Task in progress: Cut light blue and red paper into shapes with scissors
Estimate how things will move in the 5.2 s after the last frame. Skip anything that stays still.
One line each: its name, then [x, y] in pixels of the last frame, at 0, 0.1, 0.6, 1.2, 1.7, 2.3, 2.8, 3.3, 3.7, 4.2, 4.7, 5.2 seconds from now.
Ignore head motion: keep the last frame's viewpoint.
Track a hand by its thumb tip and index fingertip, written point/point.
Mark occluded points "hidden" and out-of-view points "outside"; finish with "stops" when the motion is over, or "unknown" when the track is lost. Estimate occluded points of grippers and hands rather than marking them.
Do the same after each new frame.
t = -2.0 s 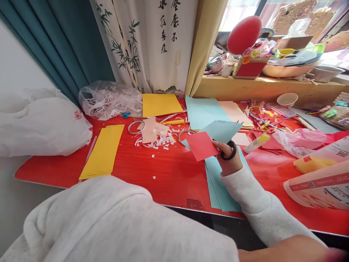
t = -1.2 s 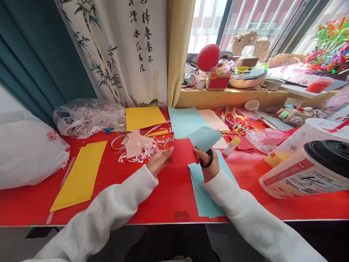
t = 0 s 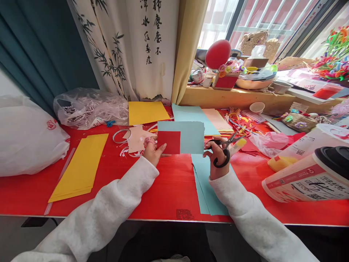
red paper square: [169, 142] [169, 141] [175, 146] [181, 149] [180, 148] [181, 149] [181, 149] [178, 152] [175, 156] [178, 151] stops
black-handled scissors: [224, 148] [226, 147] [201, 154] [204, 153] [205, 152] [206, 152] [205, 152] [204, 155] [200, 158] [204, 154] stops
left hand: [170, 143]/[163, 138] [169, 142]/[163, 137] [176, 147]/[170, 142] [177, 149]/[174, 145] [177, 148]/[173, 145] [177, 149]/[172, 147] [176, 149]/[174, 146] [178, 148]/[174, 142] [179, 151]/[174, 144] [180, 150]/[175, 141] [179, 150]/[175, 144] [179, 150]/[175, 145]
right hand: [212, 143]/[215, 139] [214, 143]/[217, 140] [187, 158]/[194, 150] [190, 155]/[197, 147] [190, 154]/[196, 147] [190, 155]/[196, 146] [191, 155]/[196, 146] [189, 158]/[193, 149] [186, 162]/[189, 152] [188, 158]/[193, 148] stops

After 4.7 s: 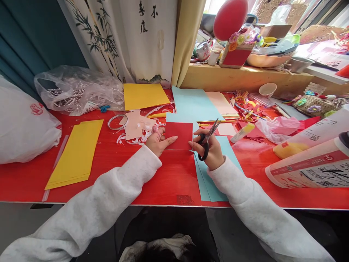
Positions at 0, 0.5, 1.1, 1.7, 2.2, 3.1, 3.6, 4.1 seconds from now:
red paper square: [179, 136] [179, 136] [179, 135] [179, 136] [179, 135] [172, 129] [177, 135] [179, 138]
light blue paper sheet: [184, 119] [184, 119] [185, 119] [185, 119] [185, 119] [187, 114] [194, 120] [195, 122]
black-handled scissors: [207, 139] [208, 138] [207, 139] [207, 140] [207, 139] [196, 146] stops
left hand: [179, 136]/[175, 130] [179, 136]/[175, 130] [179, 136]/[175, 130] [179, 135]/[174, 130] [179, 136]/[174, 129] [172, 129]/[167, 124] [178, 136]/[172, 129] [180, 139]/[174, 134]
right hand: [190, 144]/[195, 135] [191, 143]/[196, 134] [190, 144]/[195, 133] [189, 144]/[194, 124] [190, 144]/[194, 124] [186, 148]/[182, 144] [187, 147]/[186, 152] [187, 146]/[187, 151]

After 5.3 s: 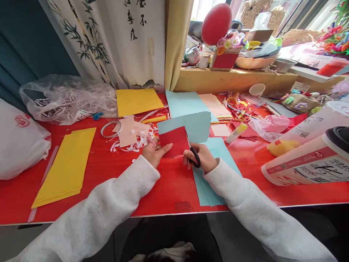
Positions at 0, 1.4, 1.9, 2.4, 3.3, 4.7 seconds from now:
red paper square: [174, 142] [173, 141] [164, 138] [162, 146] [168, 150] [169, 138]
light blue paper sheet: [190, 125] [186, 124] [187, 128] [179, 149] [180, 165] [181, 157]
black-handled scissors: [191, 150] [194, 147] [191, 150] [210, 138] [197, 143] [209, 137]
left hand: [174, 143]/[169, 138] [173, 142]/[168, 134] [164, 137]/[159, 131] [158, 147]/[153, 134] [165, 144]/[163, 139] [171, 146]/[168, 142]
right hand: [181, 152]/[185, 156] [192, 145]/[190, 155] [187, 152]/[179, 155] [198, 144]/[195, 134] [182, 152]/[189, 141] [195, 136]/[198, 131]

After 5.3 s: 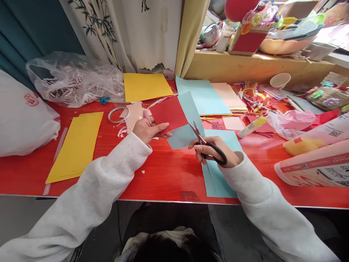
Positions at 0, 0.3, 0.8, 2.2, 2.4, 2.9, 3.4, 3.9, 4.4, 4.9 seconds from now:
red paper square: [169, 114] [168, 114] [171, 117] [170, 117] [170, 117] [170, 118] [170, 118] [173, 120] stops
light blue paper sheet: [187, 127] [186, 128] [186, 129] [186, 129] [186, 129] [187, 129] [185, 130] [186, 134] stops
left hand: [172, 124]/[168, 121] [171, 124]/[167, 122] [175, 126]/[170, 125] [176, 125]/[172, 125] [177, 125]/[171, 127] [176, 125]/[171, 126] [175, 126]/[171, 128] [176, 128]/[171, 129] stops

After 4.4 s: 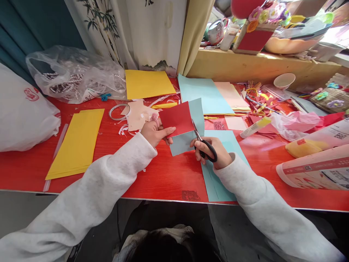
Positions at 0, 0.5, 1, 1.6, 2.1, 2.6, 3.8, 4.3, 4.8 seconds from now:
light blue paper sheet: [189, 135] [190, 135] [190, 135] [191, 136] [190, 138] [190, 141] stops
left hand: [181, 128]/[176, 129] [181, 128]/[175, 129] [181, 127]/[174, 131] [178, 128]/[171, 133] [178, 129]/[171, 133] [181, 132]/[172, 137] [183, 133]/[176, 134] [182, 134]/[174, 136] [179, 132]/[172, 136]

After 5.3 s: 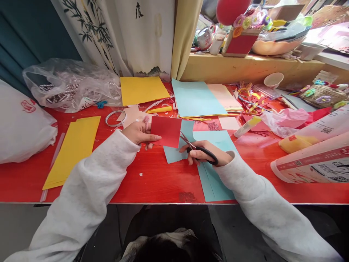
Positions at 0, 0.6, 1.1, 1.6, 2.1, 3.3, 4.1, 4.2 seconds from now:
red paper square: [166, 131] [162, 130] [160, 128] [147, 107] [168, 122] [171, 128] [166, 124] [168, 125]
light blue paper sheet: [182, 143] [179, 122] [177, 123] [162, 96] [179, 109] [185, 116] [177, 113] [180, 114]
black-handled scissors: [194, 148] [196, 143] [208, 126] [206, 130] [195, 146] [193, 148] [199, 141] [198, 142]
left hand: [162, 138]/[153, 144] [161, 139]/[152, 141] [157, 136]/[151, 138] [149, 118]/[145, 116] [168, 132]/[168, 128] [171, 138]/[170, 136] [168, 135]/[166, 130] [170, 136]/[167, 133]
right hand: [187, 151]/[188, 158] [189, 143]/[188, 153] [207, 121]/[193, 134] [210, 119]/[191, 132] [183, 144]/[183, 154] [182, 149]/[191, 159] [191, 141]/[188, 146] [189, 143]/[187, 148]

